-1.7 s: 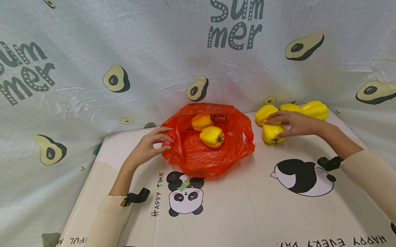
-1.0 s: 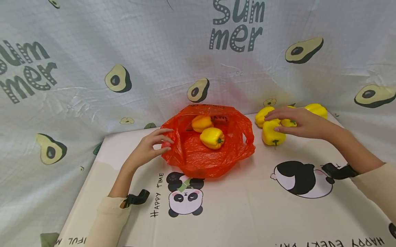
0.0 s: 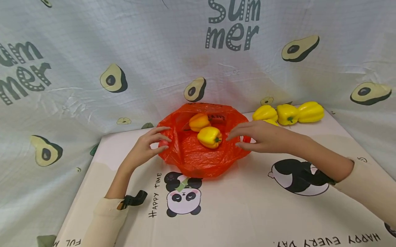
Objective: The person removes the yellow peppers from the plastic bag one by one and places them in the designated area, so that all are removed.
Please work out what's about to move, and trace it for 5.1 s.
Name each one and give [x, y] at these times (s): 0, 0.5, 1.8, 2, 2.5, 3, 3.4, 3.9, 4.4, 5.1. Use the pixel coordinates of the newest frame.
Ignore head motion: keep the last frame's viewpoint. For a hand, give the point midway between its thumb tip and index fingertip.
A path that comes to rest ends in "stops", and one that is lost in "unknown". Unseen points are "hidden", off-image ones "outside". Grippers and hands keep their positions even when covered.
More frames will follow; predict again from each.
right hand: [230, 145] [204, 145] [198, 135] [200, 136] [204, 140] [202, 137] [203, 140] [200, 139] [197, 144] [204, 145]

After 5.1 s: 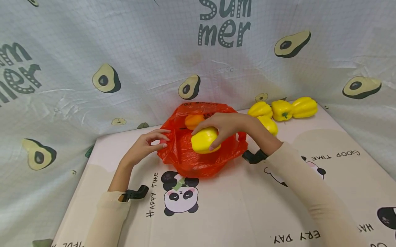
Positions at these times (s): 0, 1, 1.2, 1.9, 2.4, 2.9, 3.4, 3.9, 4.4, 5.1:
yellow bell pepper: [205, 140] [220, 139] [223, 138] [238, 133] [260, 131] [269, 129] [279, 125] [287, 124] [293, 123] [294, 124]
right hand: [199, 143] [214, 142] [217, 141] [233, 136] [253, 133] [261, 131] [274, 127] [284, 124] [291, 123] [293, 123]

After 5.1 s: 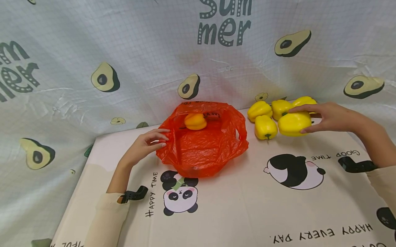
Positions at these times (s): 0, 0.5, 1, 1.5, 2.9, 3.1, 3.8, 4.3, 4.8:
right hand: [294, 123] [293, 123] [294, 123] [293, 123] [282, 114] [271, 118] [233, 129] [205, 132] [188, 128]

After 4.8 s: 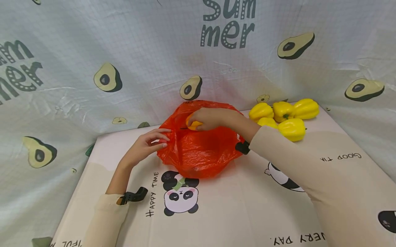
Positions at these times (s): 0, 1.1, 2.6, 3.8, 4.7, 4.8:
yellow bell pepper: [196, 122] [196, 127] [205, 134] [225, 127] [244, 122] [247, 121]
right hand: [190, 129] [196, 127] [199, 135] [217, 127] [236, 121] [239, 120]

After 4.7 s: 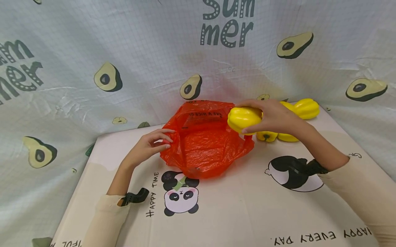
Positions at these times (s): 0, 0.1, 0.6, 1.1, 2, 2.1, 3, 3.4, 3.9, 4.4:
yellow bell pepper: [244, 120] [247, 119] [259, 119] [267, 118] [282, 118] [285, 117] [301, 115] [303, 115] [310, 113] [317, 116]
right hand: [237, 119] [239, 119] [249, 118] [258, 117] [273, 117] [276, 116] [292, 112] [295, 111] [300, 110] [309, 112]

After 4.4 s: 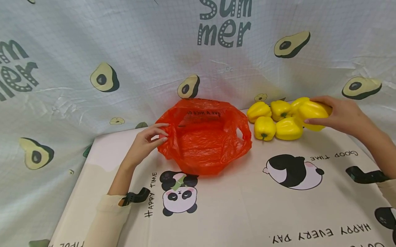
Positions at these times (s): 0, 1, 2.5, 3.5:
yellow bell pepper: [314, 115] [319, 119] [315, 123] [315, 122]
right hand: [305, 111] [312, 113] [309, 120] [310, 120]

